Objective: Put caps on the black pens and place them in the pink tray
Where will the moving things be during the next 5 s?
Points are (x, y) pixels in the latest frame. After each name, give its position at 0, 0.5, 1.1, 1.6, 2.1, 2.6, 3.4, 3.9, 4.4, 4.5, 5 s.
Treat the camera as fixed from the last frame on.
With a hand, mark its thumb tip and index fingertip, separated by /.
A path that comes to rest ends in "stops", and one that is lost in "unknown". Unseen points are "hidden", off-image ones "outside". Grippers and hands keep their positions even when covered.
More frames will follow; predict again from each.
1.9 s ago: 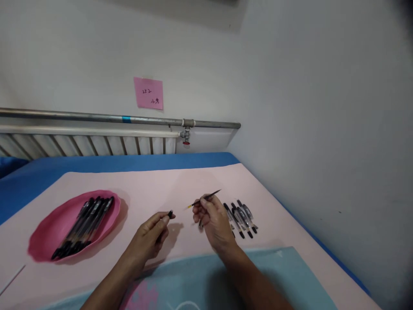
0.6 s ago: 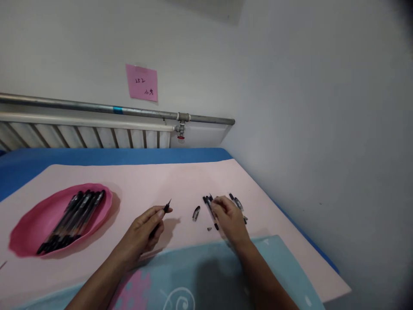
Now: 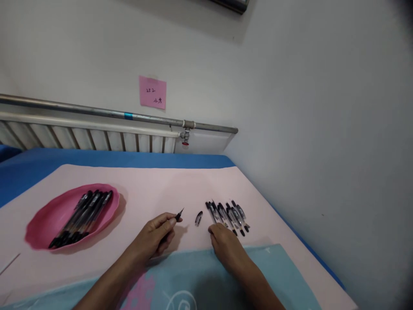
small silver pen tip cone: hidden hidden hidden (189, 207) (184, 210) (184, 212) (182, 214) (183, 213) (183, 213) (184, 215) (181, 212)
right hand: (214, 233)/(209, 235) (213, 229)/(211, 234) (218, 240)/(210, 238) (193, 202)/(190, 200) (187, 208)/(187, 206) (185, 213)/(185, 208) (182, 213)/(179, 216) (182, 215)/(178, 214) (183, 216)/(179, 215) (183, 216)/(180, 216) (198, 205)/(193, 204)

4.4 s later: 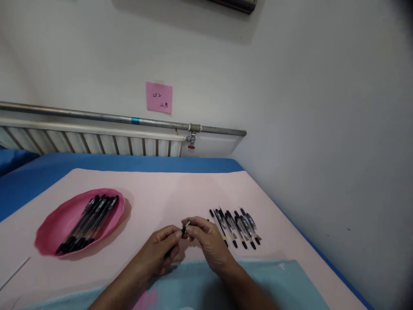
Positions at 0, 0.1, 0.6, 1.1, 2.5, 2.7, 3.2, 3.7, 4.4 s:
black gel pen barrel: (177, 241) (178, 241) (178, 231) (179, 232) (172, 228) (123, 200) (74, 218) hidden hidden
clear and black pen cap: (203, 229) (203, 229) (203, 229) (201, 219) (182, 218) (133, 189) hidden hidden hidden
black gel pen barrel: (218, 226) (218, 226) (218, 226) (218, 226) (218, 226) (218, 226) (218, 226) (218, 226) (201, 226)
left hand: (183, 228)/(186, 238) (185, 230)/(186, 239) (181, 230)/(182, 237) (182, 230)/(183, 235) (172, 224)/(175, 226) (129, 203)/(133, 200) (75, 210)/(78, 208) unknown
right hand: (187, 226)/(183, 225) (188, 227)/(185, 227) (203, 215)/(198, 213) (201, 224)/(199, 214) (186, 226)/(183, 224) (186, 225)/(183, 221) (184, 234)/(180, 234) (231, 224)/(226, 225) (223, 235)/(217, 234)

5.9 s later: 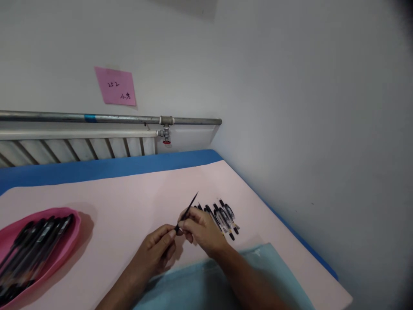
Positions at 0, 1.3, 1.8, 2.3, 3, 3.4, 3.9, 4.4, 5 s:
black gel pen barrel: (172, 238) (168, 234) (177, 240) (175, 239) (176, 239) (177, 240) (176, 239) (176, 239) (173, 228)
thin black ink refill: (188, 209) (178, 216) (186, 224) hidden hidden hidden hidden hidden hidden
small silver pen tip cone: hidden hidden (189, 217) (184, 226) (184, 228) (184, 230) (183, 227) (183, 224) (179, 219)
left hand: (177, 229)/(181, 234) (174, 226)/(179, 225) (182, 232)/(189, 235) (179, 229)/(185, 236) (179, 231)/(185, 236) (179, 231)/(185, 238) (179, 231)/(186, 236) (179, 233)/(185, 238) (174, 230)/(179, 223)
right hand: (183, 221)/(182, 220) (202, 229)/(198, 229) (191, 214)/(189, 213) (183, 223)/(183, 222) (183, 221)/(181, 222) (182, 224)/(182, 227) (183, 223)/(181, 223) (182, 225)/(181, 224) (202, 204)/(199, 204)

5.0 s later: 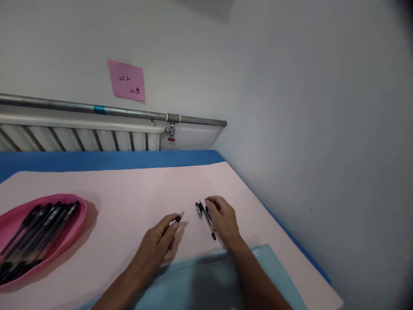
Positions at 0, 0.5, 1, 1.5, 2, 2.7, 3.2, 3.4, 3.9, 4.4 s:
black gel pen barrel: (174, 223) (177, 226) (172, 223) (173, 222) (175, 230) (11, 230) hidden hidden hidden hidden
clear and black pen cap: (199, 210) (192, 215) (181, 252) (201, 206) (186, 221) hidden hidden hidden hidden hidden
black gel pen barrel: (208, 220) (208, 220) (208, 220) (208, 220) (208, 220) (208, 220) (208, 220) (207, 211) (183, 223) (160, 215)
left hand: (178, 223)/(181, 218) (179, 225)/(183, 221) (175, 222)/(178, 218) (176, 222)/(179, 218) (181, 229)/(186, 228) (11, 221)/(14, 220) (88, 200)/(87, 193) (155, 218)/(157, 210) (190, 219)/(189, 225) (167, 210)/(168, 209)
right hand: (205, 202)/(202, 202) (198, 219)/(195, 217) (189, 232)/(183, 231) (195, 213)/(194, 209) (185, 223)/(186, 223) (183, 220)/(182, 219) (219, 205)/(216, 206) (214, 221)/(210, 222) (190, 240)/(185, 234) (187, 256)/(181, 250)

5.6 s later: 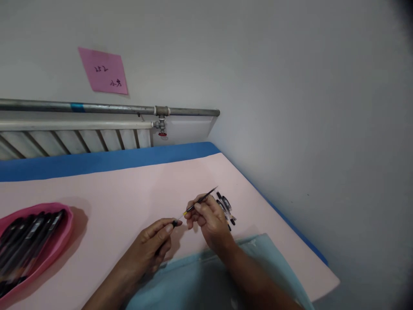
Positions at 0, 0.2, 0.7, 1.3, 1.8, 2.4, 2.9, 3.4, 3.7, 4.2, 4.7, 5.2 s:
black gel pen barrel: (167, 233) (168, 235) (169, 235) (159, 234) (161, 234) (167, 233) (174, 239) (175, 241) (175, 242) (173, 243) (171, 240) (172, 238)
thin black ink refill: (200, 201) (199, 203) (192, 209) (171, 212) (173, 212) (178, 217) (185, 228) hidden hidden hidden hidden hidden
small silver pen tip cone: hidden hidden hidden hidden hidden hidden (192, 224) (186, 231) (185, 231) (184, 233) (181, 228) (181, 226)
left hand: (174, 224)/(179, 220) (174, 225)/(181, 222) (176, 228)/(181, 226) (167, 221)/(172, 214) (167, 222)/(172, 215) (176, 225)/(178, 223) (180, 232)/(185, 235) (181, 235)/(187, 238) (181, 236)/(186, 241) (181, 236)/(183, 247) (177, 229)/(175, 243) (178, 229)/(176, 243)
right hand: (197, 204)/(196, 202) (197, 206)/(196, 203) (186, 217)/(185, 216) (210, 216)/(207, 219) (210, 215)/(207, 217) (203, 221)/(198, 221) (194, 228)/(192, 223) (195, 230)/(182, 231) (188, 229)/(187, 228) (184, 229)/(188, 232) (181, 230)/(179, 226) (181, 226)/(180, 226)

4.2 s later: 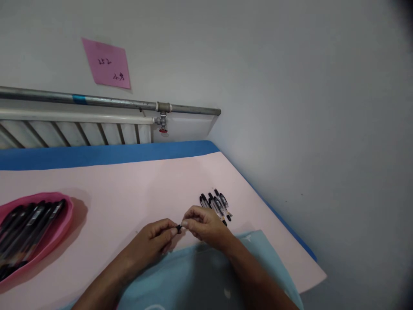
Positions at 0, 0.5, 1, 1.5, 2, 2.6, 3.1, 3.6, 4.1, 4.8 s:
black gel pen barrel: (172, 233) (171, 231) (171, 229) (170, 228) (171, 227) (171, 226) (168, 222) (168, 222) (168, 221) (130, 198)
small silver pen tip cone: (183, 225) (180, 219) (180, 218) (180, 217) (180, 217) (178, 218) (178, 214) (178, 214) (178, 213) hidden
clear and black pen cap: (203, 202) (203, 202) (203, 202) (203, 202) (203, 202) (203, 202) (201, 201) (196, 204) (195, 198) (139, 189)
left hand: (180, 228)/(181, 238) (176, 221)/(174, 234) (177, 221)/(175, 234) (176, 221)/(176, 231) (175, 222)/(175, 232) (176, 223)/(175, 234) (173, 220)/(172, 232) (174, 220)/(174, 231) (173, 219)/(173, 230) (133, 198)/(137, 198)
right hand: (183, 222)/(186, 225) (179, 222)/(178, 219) (180, 218)/(179, 218) (179, 219)/(176, 216) (179, 218)/(177, 216) (178, 218)/(177, 218) (204, 204)/(202, 205) (201, 209)/(197, 205) (193, 197)/(194, 199) (178, 209)/(175, 206)

